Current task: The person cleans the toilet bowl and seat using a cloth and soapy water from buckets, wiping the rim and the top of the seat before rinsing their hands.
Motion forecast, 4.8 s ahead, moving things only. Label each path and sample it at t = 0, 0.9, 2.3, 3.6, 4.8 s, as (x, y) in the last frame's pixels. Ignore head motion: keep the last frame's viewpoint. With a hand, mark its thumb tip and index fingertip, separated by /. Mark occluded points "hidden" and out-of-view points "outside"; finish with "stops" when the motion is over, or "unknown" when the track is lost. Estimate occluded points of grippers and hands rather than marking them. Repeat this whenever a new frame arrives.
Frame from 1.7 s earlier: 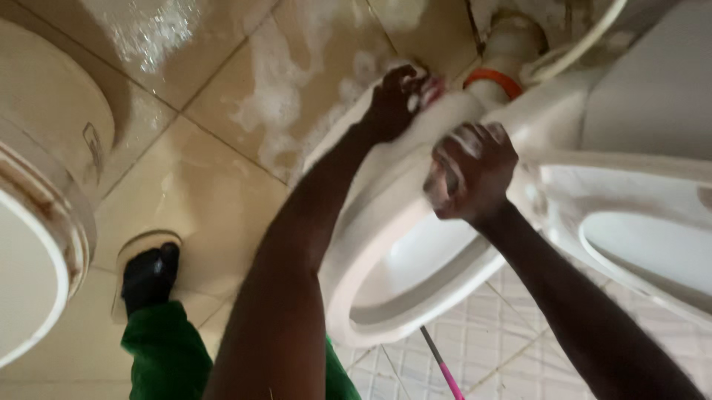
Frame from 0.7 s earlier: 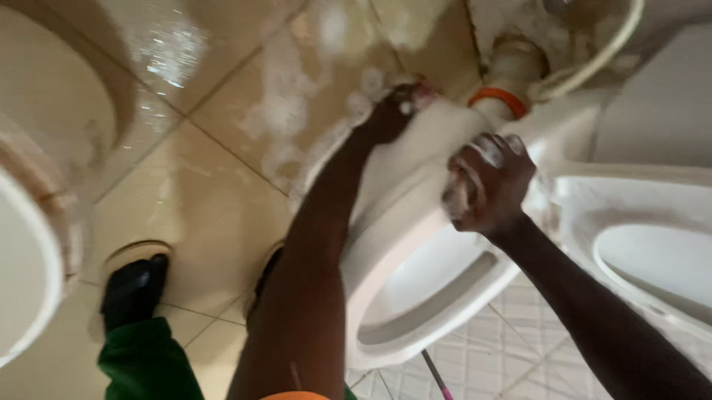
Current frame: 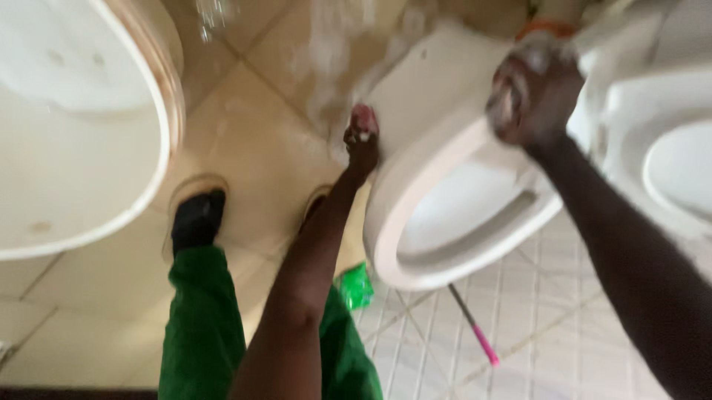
red cloth: (363, 119) hidden (350, 302) (471, 253) (383, 266)
left hand: (376, 120)/(383, 124) (395, 175)/(397, 173) (323, 272)/(317, 270) (498, 230)/(507, 229) (439, 284)/(443, 273)
right hand: (498, 85)/(503, 80) (518, 61)/(519, 50) (347, 295)/(355, 286) (473, 255)/(493, 243) (414, 222)/(418, 205)

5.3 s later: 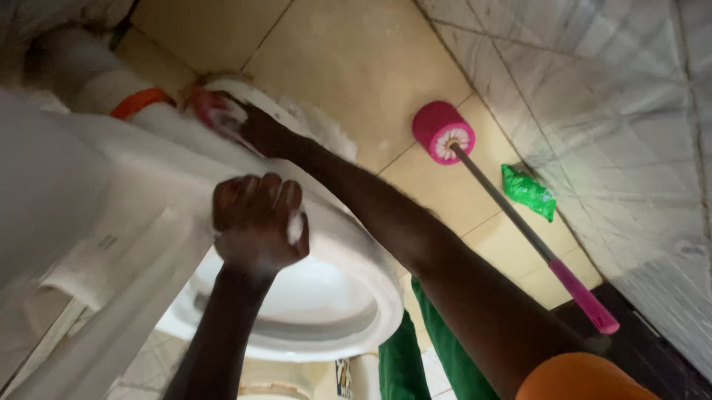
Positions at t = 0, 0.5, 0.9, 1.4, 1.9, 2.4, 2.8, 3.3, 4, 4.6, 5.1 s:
red cloth: (215, 110) (217, 111) (229, 99) (331, 125) hidden hidden hidden (320, 115) (353, 180) (380, 234) (431, 183)
left hand: (295, 203)/(289, 195) (303, 201)/(298, 192) (296, 206)/(290, 191) (314, 126)/(318, 107) (383, 82)/(369, 68) (358, 141)/(339, 130) (351, 154)/(333, 146) (352, 161)/(344, 156) (428, 182)/(417, 165) (349, 240)/(340, 215) (281, 221)/(221, 208)
right hand: (260, 113)/(253, 103) (215, 106)/(212, 107) (234, 111)/(226, 100) (306, 154)/(310, 136) (313, 142)/(318, 121) (290, 167)/(294, 141) (273, 146)/(279, 121) (299, 101)/(310, 78) (353, 178)/(362, 153) (380, 192)/(400, 173) (416, 172)/(448, 156)

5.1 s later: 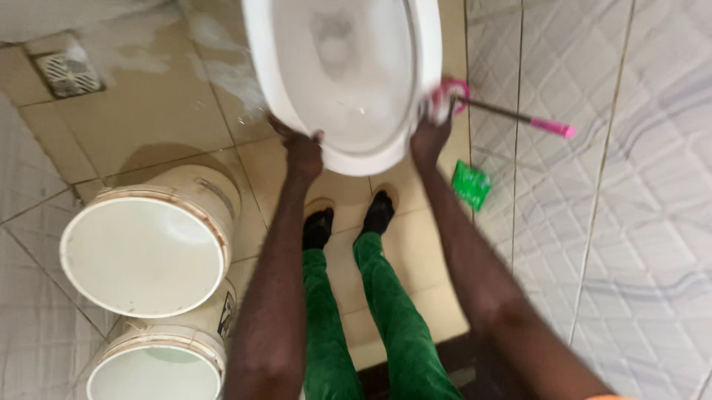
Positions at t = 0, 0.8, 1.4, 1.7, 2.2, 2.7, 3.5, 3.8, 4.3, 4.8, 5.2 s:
red cloth: (441, 102) (312, 193) (309, 264) (300, 268) (253, 254) (184, 238) (128, 292) stops
left hand: (316, 132)/(263, 117) (274, 239)/(272, 214) (247, 342)/(255, 303) (226, 372)/(246, 337) (177, 398)/(185, 350) outside outside outside outside (216, 384)/(192, 368) (251, 344)/(221, 321)
right hand: (424, 107)/(448, 95) (292, 231)/(287, 220) (255, 348)/(233, 331) outside outside outside/(89, 388) (190, 368)/(169, 359) (281, 315)/(266, 301) (277, 361)/(255, 348) outside outside

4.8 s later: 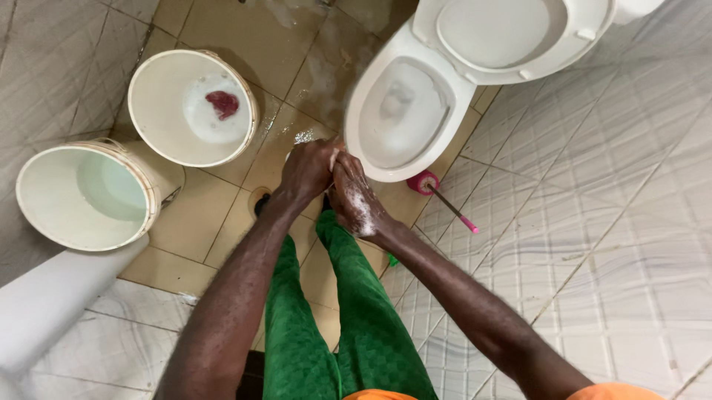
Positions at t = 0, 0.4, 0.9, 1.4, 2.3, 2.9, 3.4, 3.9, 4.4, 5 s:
white bucket with clear water: (91, 196) (91, 196) (91, 196) (91, 196) (91, 196) (91, 196) (91, 196) (91, 196) (74, 180) (80, 183)
left hand: (344, 161)/(345, 145) (334, 174)/(334, 149) (314, 182)/(315, 162) (305, 161)/(311, 152) (276, 175)/(276, 161) (273, 174)/(273, 161) (264, 187)/(266, 174) (187, 227)/(190, 218) (121, 219)/(129, 219) (134, 225)/(134, 219)
right hand: (339, 194)/(330, 166) (307, 193)/(290, 167) (303, 177)/(285, 154) (294, 138)/(297, 136) (328, 43)/(330, 36) (317, 91)/(314, 86) (284, 147)/(281, 144) (228, 195)/(230, 193) (130, 183)/(145, 165) (137, 178)/(144, 160)

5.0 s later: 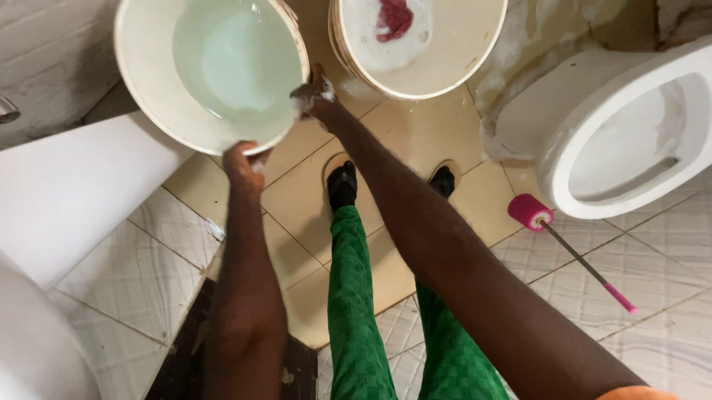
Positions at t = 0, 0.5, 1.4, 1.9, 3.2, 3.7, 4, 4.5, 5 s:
white bucket with soapy water: (418, 42) (418, 42) (418, 42) (418, 42) (426, 45) (359, 14) (340, 31) stops
white bucket with clear water: (211, 67) (279, 119) (394, 189) (405, 199) (427, 201) (427, 201) (427, 201) (418, 207) (414, 193)
left hand: (253, 142)/(251, 135) (320, 188)/(314, 180) (439, 254)/(433, 246) (446, 265)/(434, 273) (375, 60)/(370, 47) (325, 50)/(315, 36) (364, 92)/(337, 98) (491, 179)/(491, 168) (479, 166)/(482, 159)
right hand: (291, 93)/(303, 76) (352, 140)/(362, 123) (478, 227)/(486, 210) (497, 239)/(509, 225) (474, 91)/(491, 82) (443, 85)/(453, 70) (470, 134)/(488, 115) (499, 254)/(507, 256) (478, 250)/(482, 251)

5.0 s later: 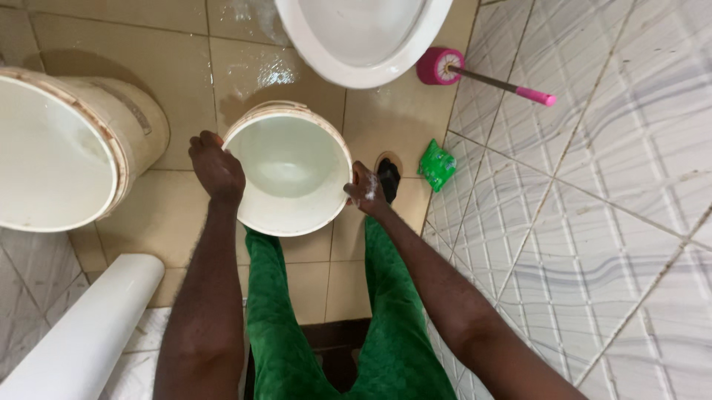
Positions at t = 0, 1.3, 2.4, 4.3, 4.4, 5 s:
white bucket with clear water: (287, 170) (316, 192) stops
left hand: (229, 149)/(221, 143) (269, 183)/(266, 178) (296, 41)/(277, 19) unknown
right hand: (347, 185)/(354, 181) (304, 143)/(299, 149) (327, 86)/(314, 85) (324, 160)/(320, 173) (337, 159)/(331, 172) (355, 188)/(343, 189)

